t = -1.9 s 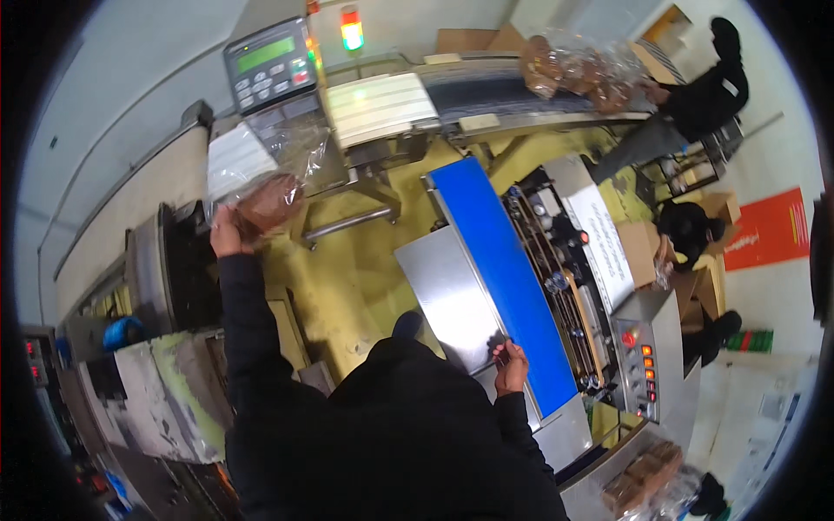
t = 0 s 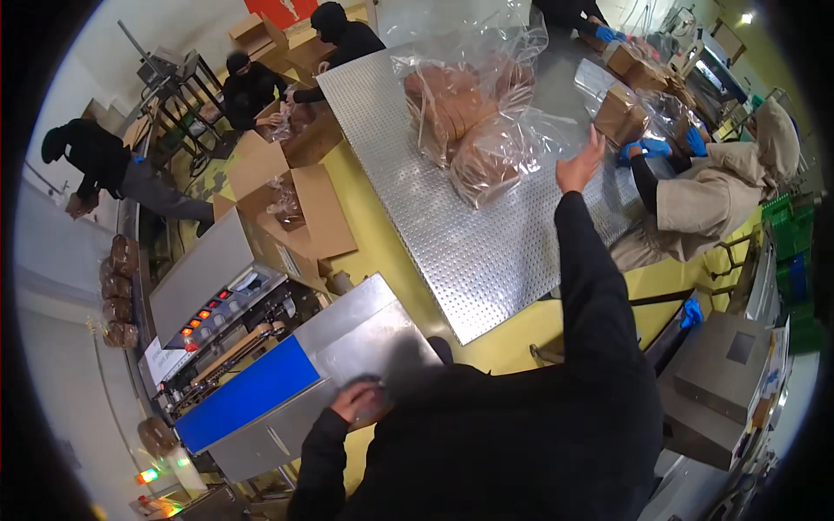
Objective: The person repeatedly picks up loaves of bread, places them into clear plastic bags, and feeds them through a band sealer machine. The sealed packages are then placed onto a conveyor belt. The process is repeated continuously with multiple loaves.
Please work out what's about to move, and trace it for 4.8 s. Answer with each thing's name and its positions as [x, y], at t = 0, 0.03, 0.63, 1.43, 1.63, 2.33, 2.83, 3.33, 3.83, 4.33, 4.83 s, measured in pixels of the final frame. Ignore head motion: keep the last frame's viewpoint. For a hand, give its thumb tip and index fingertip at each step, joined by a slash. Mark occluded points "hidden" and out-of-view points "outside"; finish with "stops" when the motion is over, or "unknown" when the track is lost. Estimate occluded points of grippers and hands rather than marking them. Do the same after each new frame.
bagged brown bread loaf: [493, 159] [493, 159] [473, 191] [321, 381] [316, 387] [331, 370] [334, 360] [349, 347] [352, 344] [355, 345] [389, 364]
left hand: [369, 400]/[376, 393] [369, 386]/[376, 377] [394, 240]/[357, 203] [244, 388]/[247, 383] [231, 394]/[231, 390] [239, 383]/[245, 379] [238, 387]/[246, 377] [291, 383]/[280, 365] [268, 372]/[279, 371] [274, 365]/[286, 365] [310, 357]/[322, 361]
right hand: [559, 162]/[581, 138] [562, 156]/[579, 129] [497, 115]/[501, 118] [385, 298]/[377, 291] [379, 346]/[371, 318] [414, 302]/[409, 301] [411, 332]/[409, 303] [395, 337]/[392, 322] [394, 324]/[392, 325] [388, 313]/[386, 318] [398, 314]/[397, 316]

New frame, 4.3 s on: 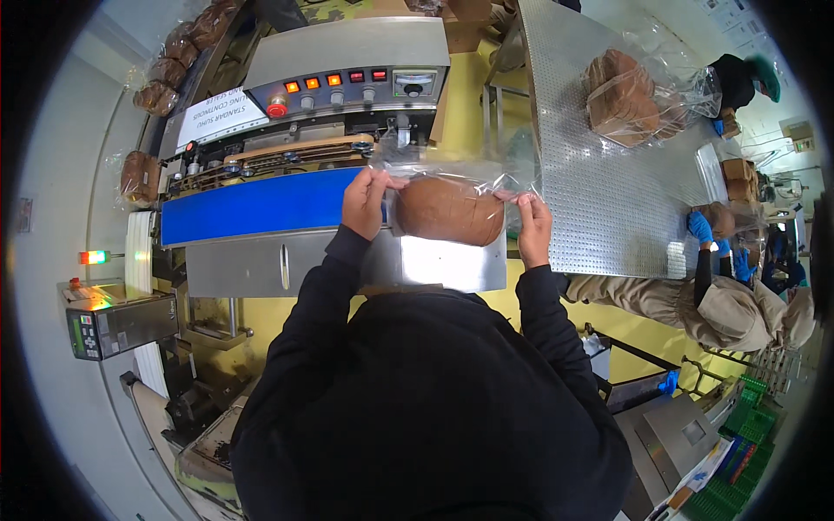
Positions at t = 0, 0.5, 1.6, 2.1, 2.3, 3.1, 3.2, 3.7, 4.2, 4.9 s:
bagged brown bread loaf: [448, 211] [439, 253] [438, 254] [451, 242] [451, 224] [448, 222] [448, 221] [444, 218] [412, 217] [349, 227]
left hand: [380, 175]/[389, 183] [378, 200]/[386, 211] [377, 216]/[383, 224] [385, 187]/[392, 199] [387, 183]/[394, 194] [386, 187]/[395, 192] [389, 187]/[397, 192] [383, 187]/[391, 192] [352, 187]/[359, 196] [294, 192]/[301, 201]
right hand: [522, 198]/[513, 202] [495, 211]/[490, 212] [491, 225]/[485, 230] [509, 211]/[504, 209] [508, 194]/[502, 192] [504, 183]/[497, 181] [505, 181]/[498, 180] [498, 174]/[491, 174] [460, 178]/[455, 179] [397, 187]/[390, 191]

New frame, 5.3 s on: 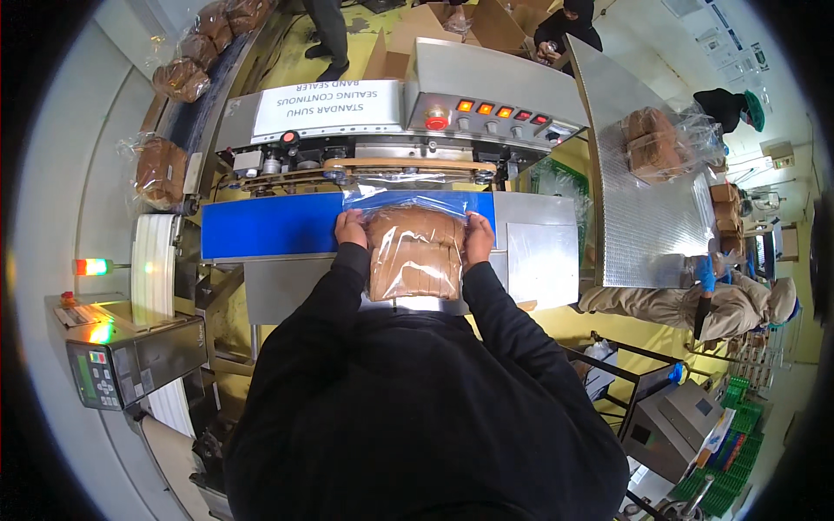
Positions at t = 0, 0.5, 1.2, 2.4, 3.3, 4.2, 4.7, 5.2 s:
bagged brown bread loaf: [416, 253] [385, 254] [320, 253] [196, 406] [165, 176] stops
bagged brown bread loaf: [655, 152] [655, 152] [655, 152] [655, 152] [655, 152] [657, 157] [661, 170] [594, 217]
left hand: [349, 207]/[358, 212] [316, 209]/[317, 214] [250, 212]/[259, 217] [180, 446]/[179, 439] [197, 395]/[191, 403] [507, 286]/[499, 288] [657, 170]/[656, 148] [630, 198]/[621, 200]
right hand: [476, 214]/[468, 215] [426, 215]/[422, 217] [432, 241]/[430, 240] [367, 245]/[366, 245] [412, 242]/[411, 244] [695, 152]/[708, 147] [681, 149]/[679, 148] [673, 168]/[670, 157]

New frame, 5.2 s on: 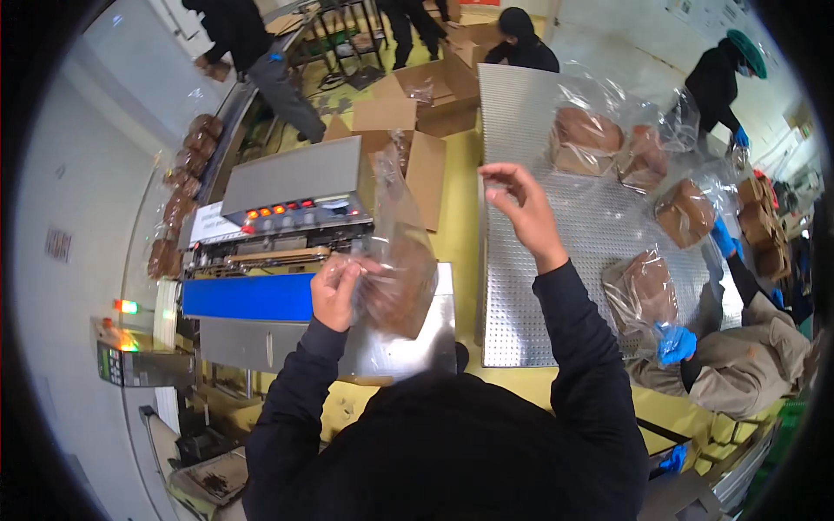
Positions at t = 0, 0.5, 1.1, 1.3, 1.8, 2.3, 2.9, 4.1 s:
bagged brown bread loaf: [399, 287] [301, 328] [280, 352] [296, 365] [333, 357] [300, 346] [343, 336] [361, 338]
left hand: [357, 264]/[368, 267] [288, 326]/[292, 330] [283, 350]/[291, 350] [266, 327]/[275, 329] [262, 312]/[272, 308] [245, 311]/[259, 307] [282, 324]/[284, 312] [330, 326]/[335, 311]
right hand: [492, 187]/[489, 171] [324, 209]/[333, 179] [368, 279]/[365, 265] [410, 308]/[407, 297] [414, 329]/[416, 313] [437, 321]/[433, 311] [443, 332]/[448, 324] [434, 338]/[433, 331]

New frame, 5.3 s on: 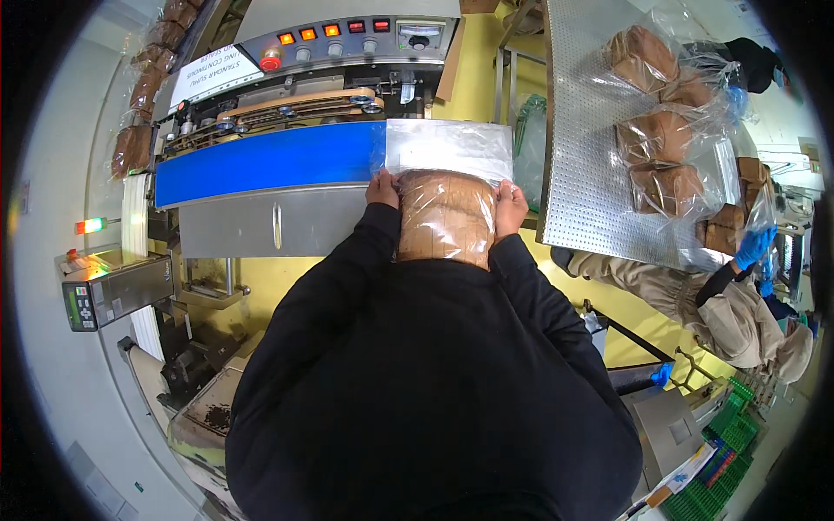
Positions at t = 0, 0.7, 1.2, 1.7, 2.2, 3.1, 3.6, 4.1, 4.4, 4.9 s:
bagged brown bread loaf: [446, 219] [448, 217] [470, 188] [455, 184] [448, 190] [456, 209] [456, 204] [453, 204] [448, 203] [394, 202]
left hand: [384, 168]/[393, 177] [391, 178]/[395, 175] [407, 138]/[417, 137] [383, 139]/[402, 139] [389, 145]/[395, 147] [389, 128]/[389, 137] [382, 123]/[385, 131] [380, 121]/[381, 125] [371, 116]/[369, 119] [316, 119]/[317, 127]
right hand: [505, 182]/[499, 184] [499, 193]/[499, 191] [529, 159]/[533, 140] [511, 148]/[515, 127] [506, 161]/[507, 142] [513, 145]/[514, 129] [514, 141]/[521, 122] [512, 139]/[520, 119] [501, 131]/[508, 112] [445, 123]/[450, 106]

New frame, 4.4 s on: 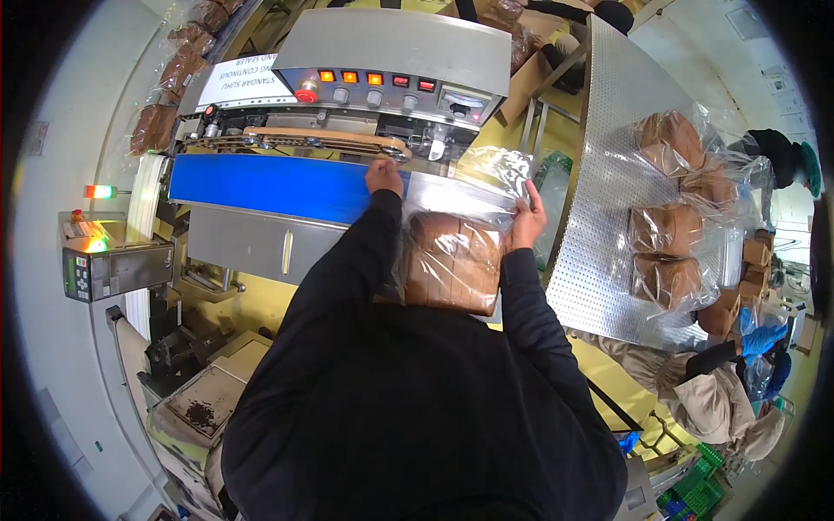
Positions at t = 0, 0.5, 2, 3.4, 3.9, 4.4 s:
bagged brown bread loaf: [452, 263] [400, 252] [274, 228] [180, 276] [126, 334] [129, 299]
left hand: [392, 160]/[390, 163] [337, 152]/[336, 160] [233, 171]/[238, 177] [154, 309]/[159, 306] [117, 360]/[119, 355] [126, 317]/[125, 316]
right hand: [517, 201]/[527, 182] [464, 184]/[472, 167] [355, 219]/[356, 219] [240, 231]/[242, 233] [186, 227]/[190, 230] [138, 182]/[142, 152]

